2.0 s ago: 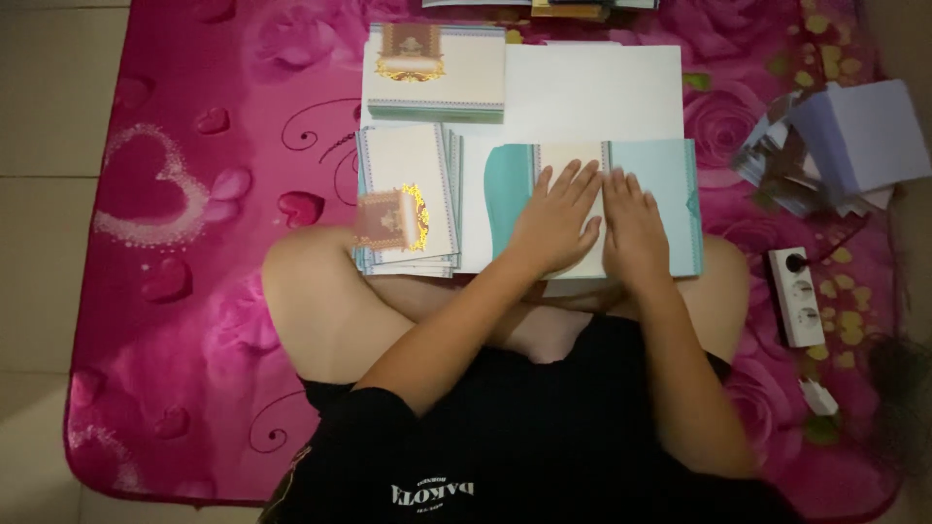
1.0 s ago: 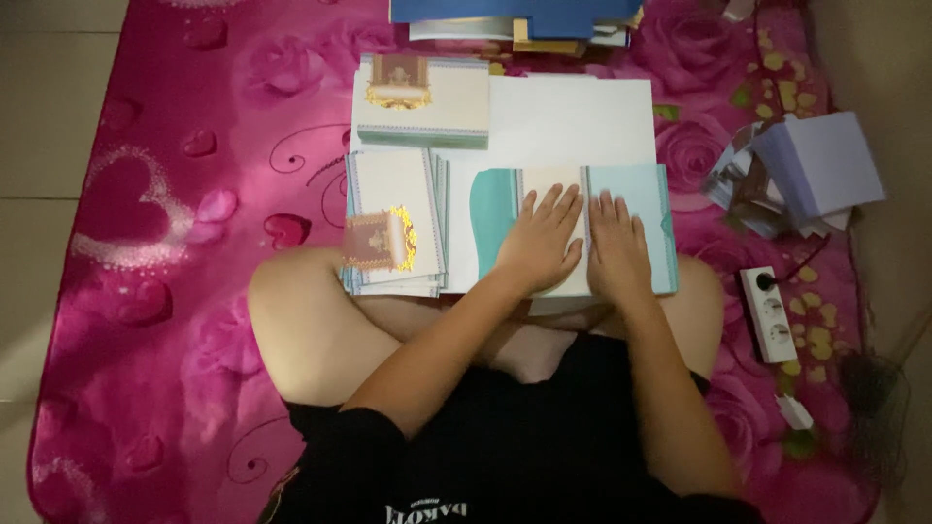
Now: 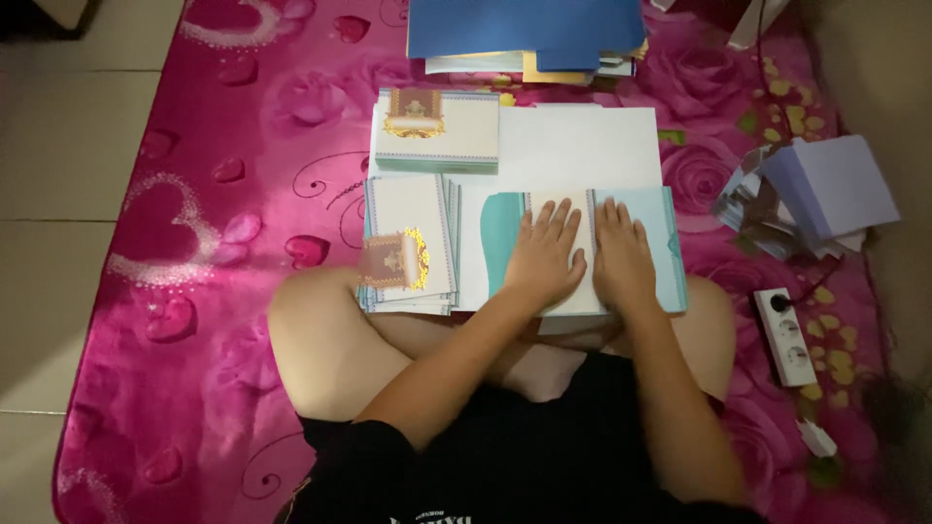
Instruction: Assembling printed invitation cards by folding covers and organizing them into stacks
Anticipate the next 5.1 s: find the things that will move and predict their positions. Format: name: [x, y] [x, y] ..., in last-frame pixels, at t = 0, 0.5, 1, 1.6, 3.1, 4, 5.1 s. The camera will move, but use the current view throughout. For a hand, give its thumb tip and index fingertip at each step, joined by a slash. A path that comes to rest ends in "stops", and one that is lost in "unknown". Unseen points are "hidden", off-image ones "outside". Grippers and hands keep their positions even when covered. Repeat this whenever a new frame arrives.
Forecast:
right hand: [603, 245]/[598, 205] [603, 233]/[599, 195] [609, 269]/[604, 231] [609, 276]/[606, 239] [606, 247]/[601, 208] [598, 227]/[593, 192] [596, 322]/[607, 290]

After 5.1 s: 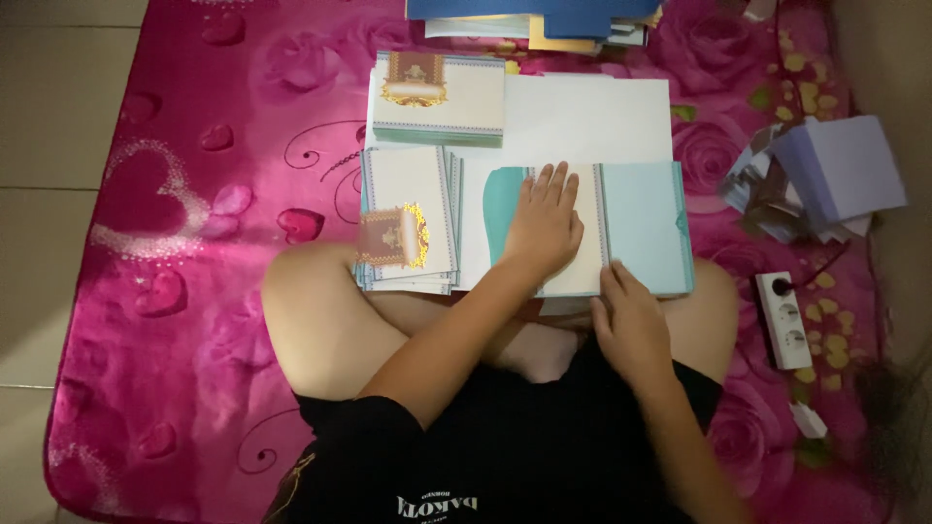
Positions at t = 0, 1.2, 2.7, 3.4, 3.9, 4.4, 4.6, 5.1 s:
cream and teal invitation cover: [568, 229] [564, 220] [547, 227] stops
left hand: [573, 216]/[574, 178] [552, 206]/[542, 153] [575, 209]/[574, 174] [566, 223]/[570, 183] stops
right hand: [593, 301]/[605, 269] [606, 247]/[619, 227] [593, 243]/[589, 196] [595, 258]/[592, 215] [592, 193]/[587, 155] [590, 229]/[588, 181] [599, 205]/[588, 159] [602, 261]/[598, 214]

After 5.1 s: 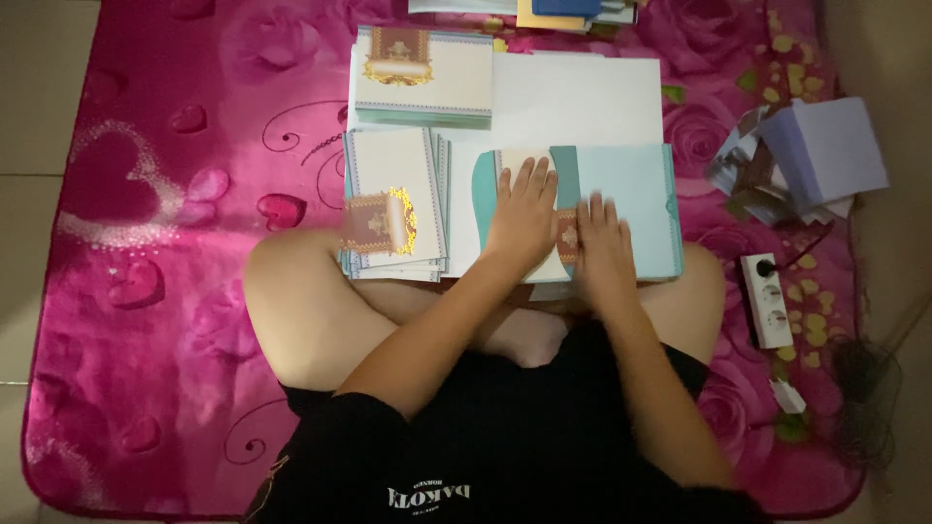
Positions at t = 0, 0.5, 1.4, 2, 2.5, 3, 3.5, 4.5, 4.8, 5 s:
left hand: [550, 211]/[553, 173] [551, 210]/[557, 179] [568, 205]/[578, 204] [562, 212]/[559, 170] [562, 212]/[563, 168] [556, 210]/[559, 173] [557, 209]/[562, 171] [561, 235]/[568, 192] stops
right hand: [586, 248]/[582, 200] [568, 239]/[585, 202] [612, 217]/[603, 188] [582, 258]/[571, 207] [578, 200]/[570, 156] [578, 231]/[572, 191] [585, 254]/[575, 211] [576, 188]/[578, 150] [581, 238]/[584, 201] [578, 238]/[581, 198]

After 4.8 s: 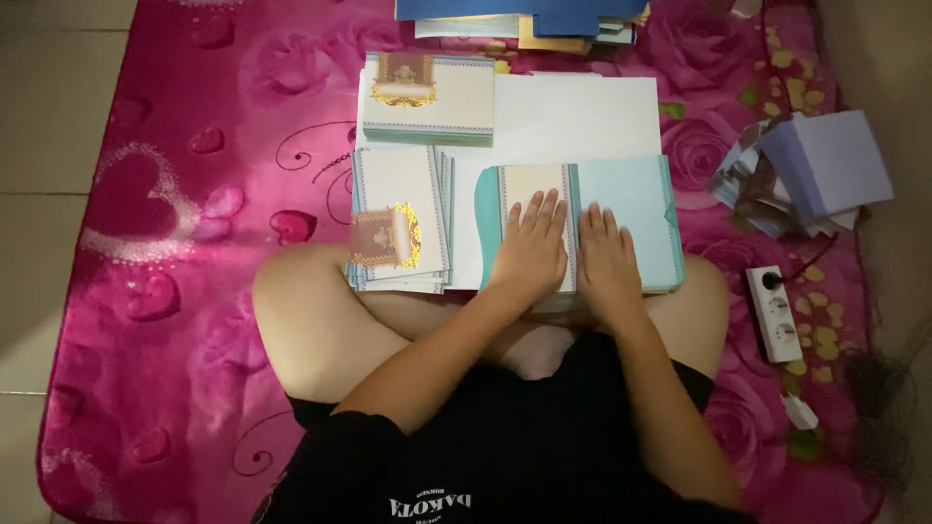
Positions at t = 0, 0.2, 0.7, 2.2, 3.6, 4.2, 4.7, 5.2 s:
cream and teal invitation cover: [539, 229] [540, 227] [538, 228] [538, 229] [399, 220] [396, 212] stops
cream and teal invitation cover: [631, 217] [631, 217] [631, 217] [631, 217] [631, 217] [582, 210] [566, 209] [553, 219]
left hand: [560, 245]/[562, 204] [559, 245]/[563, 203] [559, 246]/[563, 205] [572, 265]/[580, 232] [471, 237]/[482, 204] [577, 258]/[591, 222] [560, 242]/[557, 234] [568, 235]/[569, 198]
right hand: [580, 251]/[583, 215] [578, 251]/[580, 212] [579, 232]/[580, 195] [621, 176]/[614, 156] [600, 178]/[597, 171] [630, 247]/[668, 227] [605, 250]/[585, 222] [585, 265]/[583, 227]

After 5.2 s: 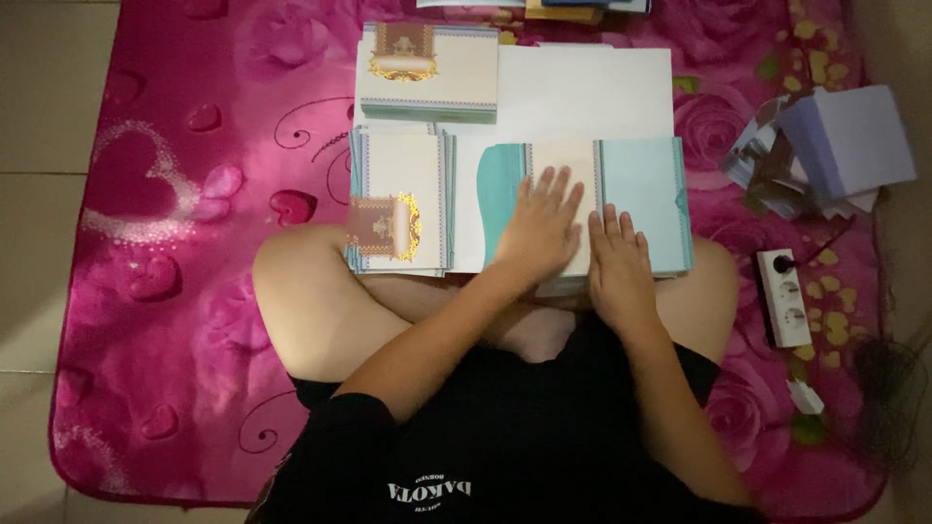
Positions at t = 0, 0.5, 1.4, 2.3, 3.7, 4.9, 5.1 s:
left hand: [578, 223]/[579, 185] [586, 216]/[589, 175] [588, 202]/[585, 156] [587, 203]/[583, 155] [577, 205]/[583, 163] [569, 201]/[579, 161] [572, 198]/[580, 161]
right hand: [595, 254]/[593, 214] [605, 217]/[599, 176] [605, 231]/[607, 192] [603, 182]/[599, 143] [601, 184]/[600, 146] [586, 238]/[595, 201] [595, 179]/[600, 146]

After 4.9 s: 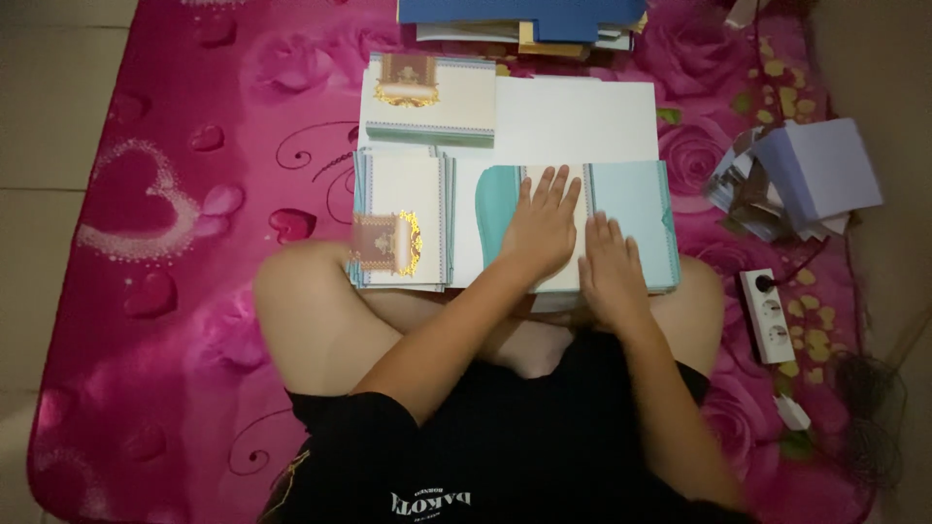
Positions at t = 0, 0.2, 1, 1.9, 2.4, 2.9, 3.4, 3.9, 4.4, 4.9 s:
cream and teal invitation cover: [556, 229] [556, 228] [557, 228] [557, 230] [557, 230] [559, 229] [560, 228] [566, 227] [598, 230] [554, 219]
left hand: [566, 220]/[575, 182] [569, 217]/[576, 182] [573, 219]/[578, 181] [569, 221]/[577, 183] [569, 220]/[576, 184] [569, 222]/[576, 183] [567, 222]/[574, 183] [563, 219]/[577, 176] [581, 230]/[590, 209] [548, 199]/[548, 152]
right hand: [583, 255]/[591, 220] [590, 199]/[594, 167] [586, 199]/[599, 165] [581, 245]/[592, 208] [584, 197]/[595, 164] [581, 237]/[592, 201] [582, 254]/[593, 217] [603, 265]/[613, 237] [670, 247]/[718, 213] [600, 244]/[611, 220]

